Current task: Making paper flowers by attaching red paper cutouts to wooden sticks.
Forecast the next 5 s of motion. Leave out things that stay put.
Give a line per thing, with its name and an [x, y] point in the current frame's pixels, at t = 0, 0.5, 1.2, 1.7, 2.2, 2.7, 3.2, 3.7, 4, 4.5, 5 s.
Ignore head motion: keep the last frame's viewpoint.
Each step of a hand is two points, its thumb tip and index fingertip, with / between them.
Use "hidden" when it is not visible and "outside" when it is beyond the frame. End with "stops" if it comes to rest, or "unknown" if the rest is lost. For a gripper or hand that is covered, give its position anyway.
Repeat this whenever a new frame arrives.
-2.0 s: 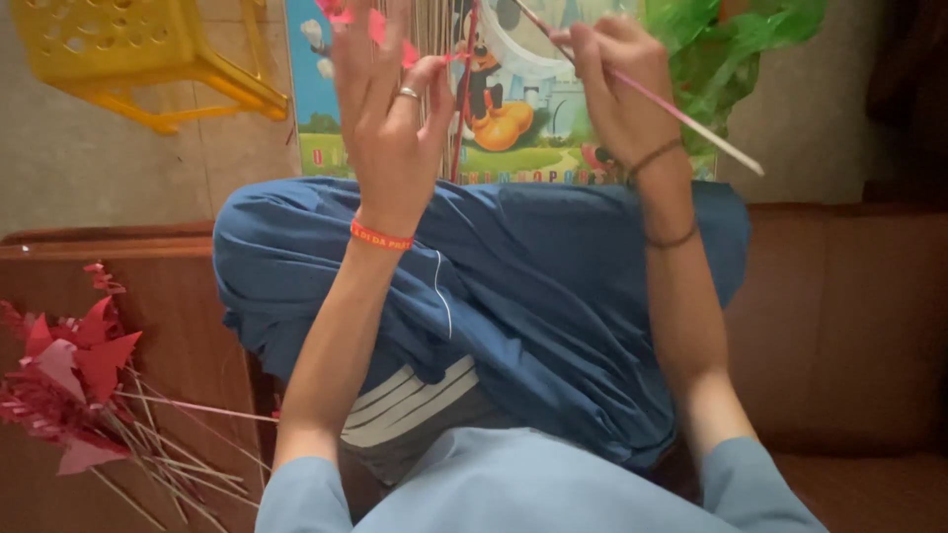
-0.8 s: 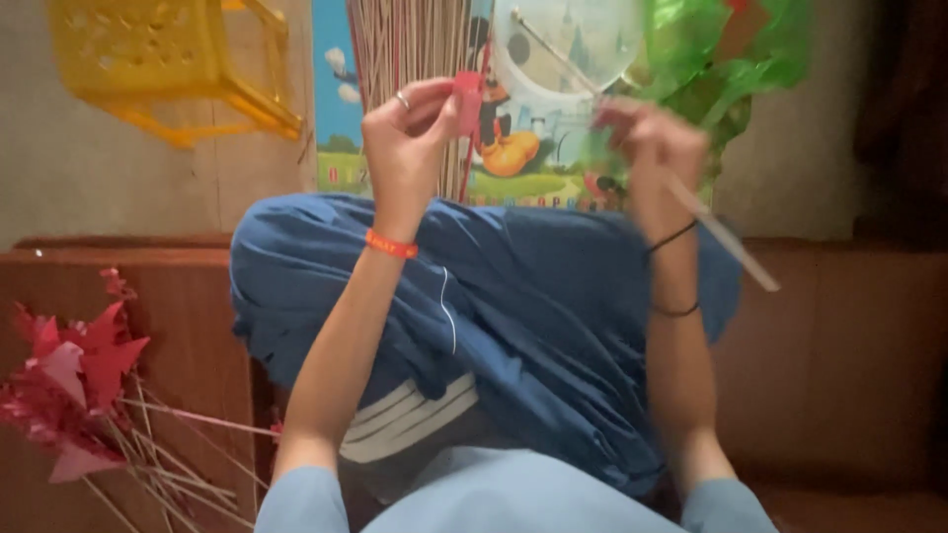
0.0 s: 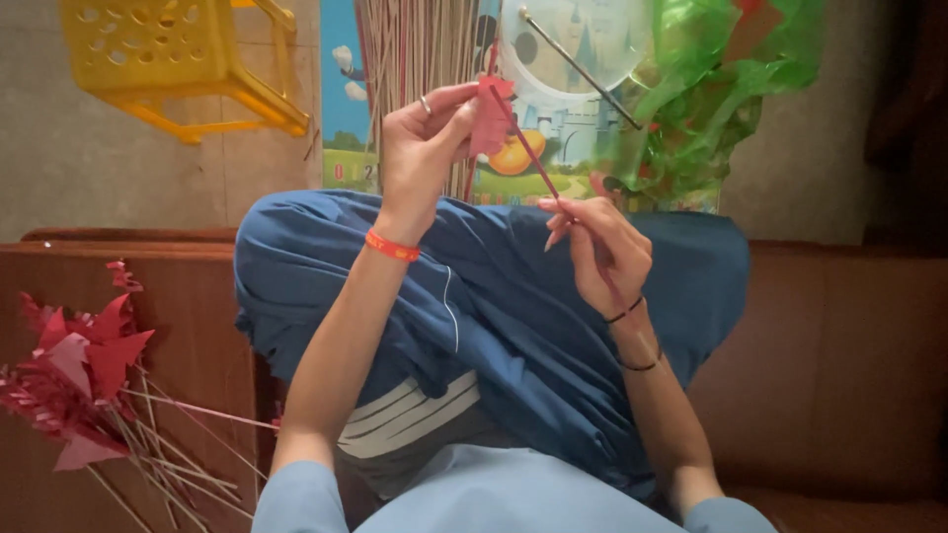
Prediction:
red fringed paper strip: [492, 116] [494, 118] [497, 113] [490, 123] [490, 134] [486, 124] [499, 133] [488, 124] [482, 105] [493, 92] [500, 100]
thin red-tinted wooden stick: [566, 212] [564, 214] [566, 217] [571, 224] [595, 219] [604, 169] [596, 186] [593, 191] [573, 206] [559, 212] [552, 214]
left hand: [471, 104]/[483, 83] [472, 112]/[483, 82] [476, 109]/[484, 94] [474, 107]/[482, 97] [478, 120]/[482, 109] [468, 112]/[474, 105] [488, 123]/[495, 113] [488, 123]/[497, 109] [470, 102]/[471, 86] [483, 118]/[482, 85] [471, 111]/[496, 102]
right hand: [573, 216]/[561, 194] [569, 214]/[557, 195] [574, 221]/[560, 196] [570, 223]/[559, 198] [591, 213]/[575, 194] [616, 221]/[550, 188] [564, 167]/[566, 141] [560, 164]/[559, 149] [553, 180]/[546, 158] [534, 182]/[530, 158] [540, 193]/[526, 177]

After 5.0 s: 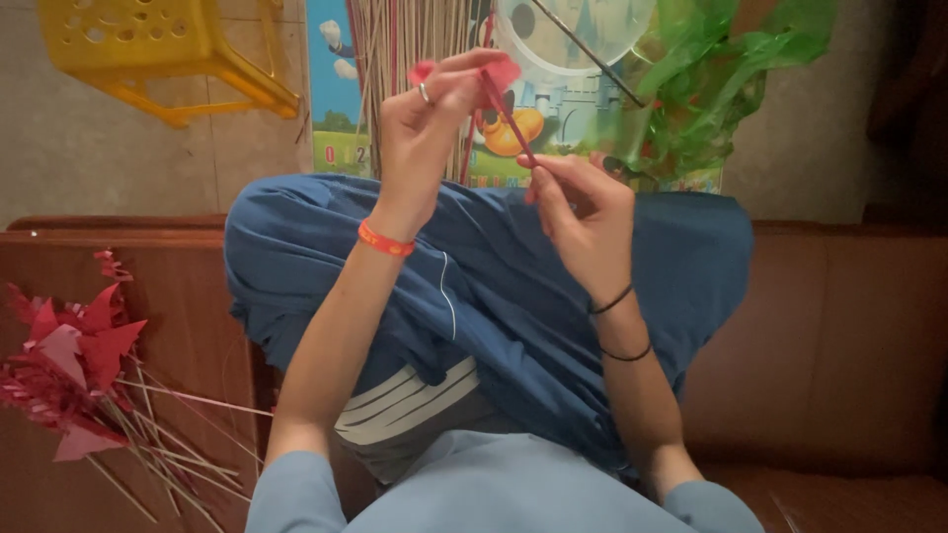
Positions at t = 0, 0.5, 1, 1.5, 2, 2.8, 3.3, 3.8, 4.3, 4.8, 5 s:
red fringed paper strip: [496, 74] [499, 92] [507, 95] [497, 96] [467, 109] [474, 132] [502, 116] [475, 90] [480, 96] [492, 106] [493, 112]
thin red-tinted wooden stick: [551, 195] [551, 197] [556, 193] [549, 201] [557, 206] [533, 119] [570, 113] [573, 137] [570, 181] stops
left hand: [466, 86]/[493, 77] [461, 86]/[486, 78] [481, 104]/[491, 83] [491, 108]/[488, 60] [486, 121]/[483, 107] [510, 143]/[471, 102] [517, 146]/[500, 108] [487, 114]/[482, 96] [491, 123]/[492, 100] [508, 136]/[510, 115] [509, 142]/[511, 115]
right hand: [539, 173]/[524, 157] [543, 177]/[527, 162] [546, 174]/[533, 156] [540, 183]/[524, 169] [547, 189]/[532, 176] [491, 155]/[496, 116] [518, 129]/[513, 124] [573, 131]/[532, 102] [551, 177]/[516, 151] [520, 125]/[520, 142] [522, 121]/[518, 150]

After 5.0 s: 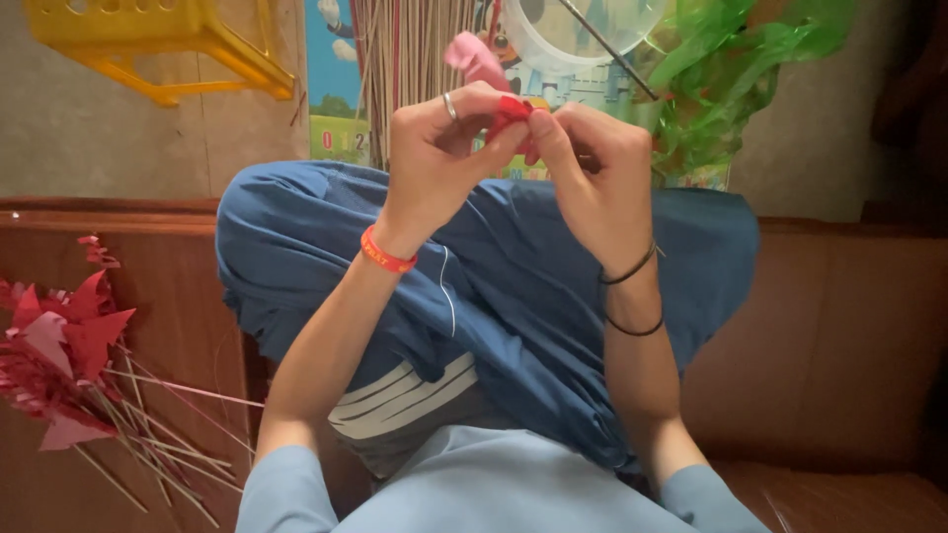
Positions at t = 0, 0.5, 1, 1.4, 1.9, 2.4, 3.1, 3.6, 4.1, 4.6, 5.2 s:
red fringed paper strip: [505, 102] [508, 112] [491, 92] [495, 89] [504, 97] [511, 99] [509, 94] [507, 96] [513, 93] [520, 91] [493, 77]
thin red-tinted wooden stick: [585, 176] [588, 181] [577, 182] [564, 176] [558, 179] [552, 184] [545, 189] [541, 192] [541, 192] [546, 186] [533, 176]
left hand: [520, 134]/[524, 107] [523, 140]/[526, 114] [507, 115]/[507, 97] [514, 120]/[511, 101] [515, 120]/[515, 100] [520, 125]/[520, 106] [516, 121]/[511, 102] [513, 121]/[513, 105] [517, 125]/[519, 116] [524, 128]/[527, 113] [503, 110]/[503, 100]
right hand: [535, 113]/[529, 144] [546, 117]/[528, 155] [521, 130]/[530, 107] [531, 129]/[526, 93] [532, 131]/[531, 94] [536, 129]/[541, 97] [535, 131]/[533, 99] [535, 133]/[530, 101] [536, 133]/[529, 100] [543, 131]/[537, 94] [520, 155]/[534, 133]

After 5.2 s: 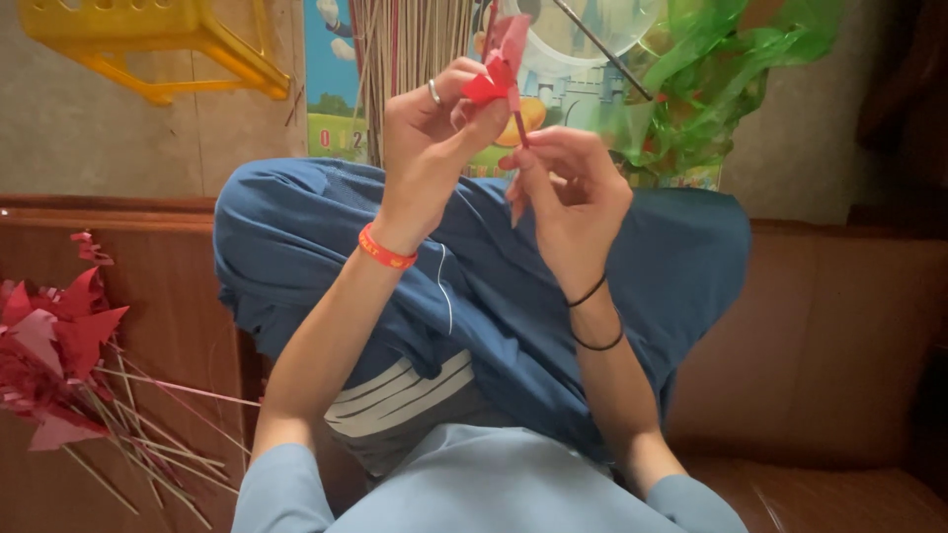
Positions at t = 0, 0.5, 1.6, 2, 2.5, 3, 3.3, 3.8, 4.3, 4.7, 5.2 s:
red fringed paper strip: [495, 77] [508, 76] [518, 82] [516, 85] [522, 90] [498, 56] [500, 55] [526, 76] [524, 84] [530, 88] [523, 100]
thin red-tinted wooden stick: [533, 176] [538, 172] [541, 165] [539, 163] [538, 164] [530, 150] [529, 150] [537, 150] [541, 152] [540, 158] [541, 162]
left hand: [505, 111]/[504, 101] [511, 110]/[511, 103] [523, 116]/[526, 112] [521, 118]/[523, 111] [521, 122]/[525, 108] [500, 97]/[503, 79] [484, 83]/[496, 70] [520, 115]/[519, 104] [520, 117]/[518, 99] [522, 124]/[521, 104] [521, 136]/[529, 130]
right hand: [520, 155]/[535, 133] [537, 146]/[534, 127] [544, 142]/[543, 121] [532, 147]/[540, 125] [538, 149]/[531, 128] [528, 161]/[526, 137] [530, 161]/[527, 137] [541, 157]/[536, 137] [550, 161]/[521, 155] [540, 165]/[511, 157] [550, 168]/[513, 175]

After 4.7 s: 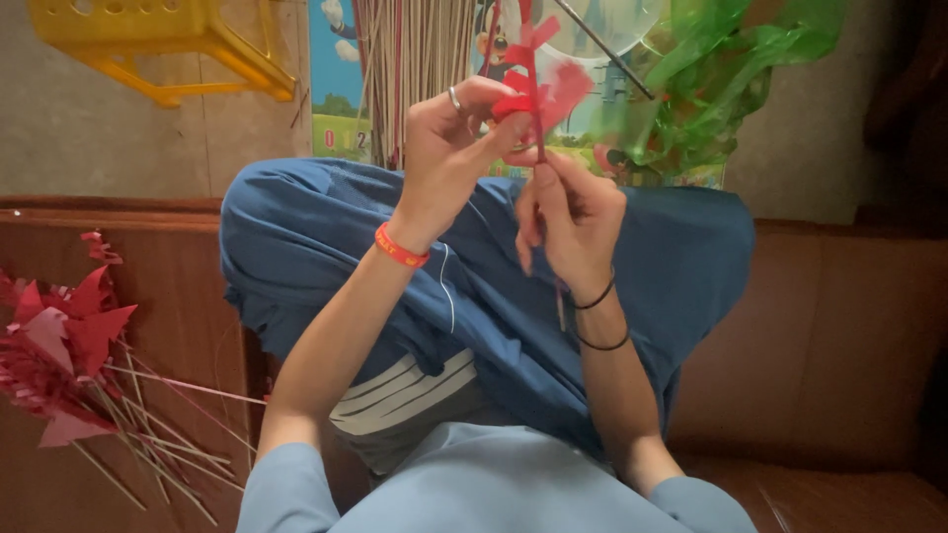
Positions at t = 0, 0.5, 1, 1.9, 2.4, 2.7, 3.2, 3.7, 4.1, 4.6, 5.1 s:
red fringed paper strip: [530, 86] [523, 97] [494, 77] [502, 74] [506, 83] [501, 81] [503, 66] [515, 70] [517, 53] [533, 56] [525, 48]
thin red-tinted wooden stick: [541, 155] [542, 160] [532, 153] [526, 140] [521, 141] [519, 141] [527, 137] [533, 133] stops
left hand: [522, 122]/[521, 102] [521, 133]/[529, 128] [511, 117]/[513, 104] [513, 121]/[516, 106] [513, 137]/[528, 131] [507, 128]/[519, 121] [500, 106]/[505, 102] [513, 111]/[526, 105] [512, 110]/[522, 104] [519, 117]/[523, 112] [514, 115]/[521, 112]
right hand: [541, 163]/[511, 155] [550, 165]/[514, 173] [520, 182]/[533, 153] [540, 172]/[508, 174] [538, 182]/[503, 195] [518, 187]/[504, 170] [539, 162]/[521, 150] [542, 159]/[521, 149] [533, 164]/[515, 153] [528, 169]/[514, 149] [538, 160]/[512, 158]

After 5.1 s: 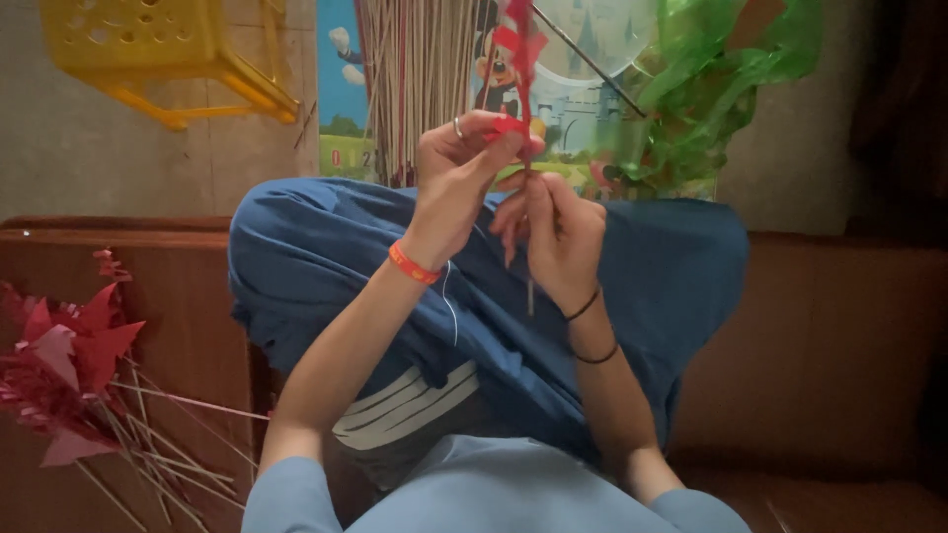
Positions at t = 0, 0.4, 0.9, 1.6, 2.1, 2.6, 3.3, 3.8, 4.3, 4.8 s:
red fringed paper strip: [520, 74] [517, 72] [528, 73] [518, 73] [533, 80] [528, 86] [499, 56] [486, 29] [479, 23] outside
thin red-tinted wooden stick: [527, 151] [523, 149] [529, 152] [529, 150] [537, 148] [531, 146] [508, 114] [491, 97] [486, 83] [519, 23]
dark-handled glue brush: [587, 59] [587, 59] [587, 59] [587, 59] [587, 59] [587, 59] [587, 59] [599, 64] [632, 104] [642, 110]
left hand: [510, 136]/[518, 134] [511, 132]/[517, 121] [514, 131]/[521, 124] [513, 132]/[519, 120] [520, 140]/[525, 118] [521, 143]/[528, 125] [499, 105]/[506, 95] [487, 102]/[491, 93] [478, 78]/[484, 67] [508, 10]/[515, 6]
right hand: [534, 179]/[510, 177] [513, 186]/[528, 161] [537, 175]/[508, 173] [527, 173]/[519, 158] [538, 171]/[511, 171] [533, 174]/[505, 177] [609, 77]/[620, 67] [639, 98]/[625, 89] [665, 172]/[659, 144] [676, 196]/[664, 172]

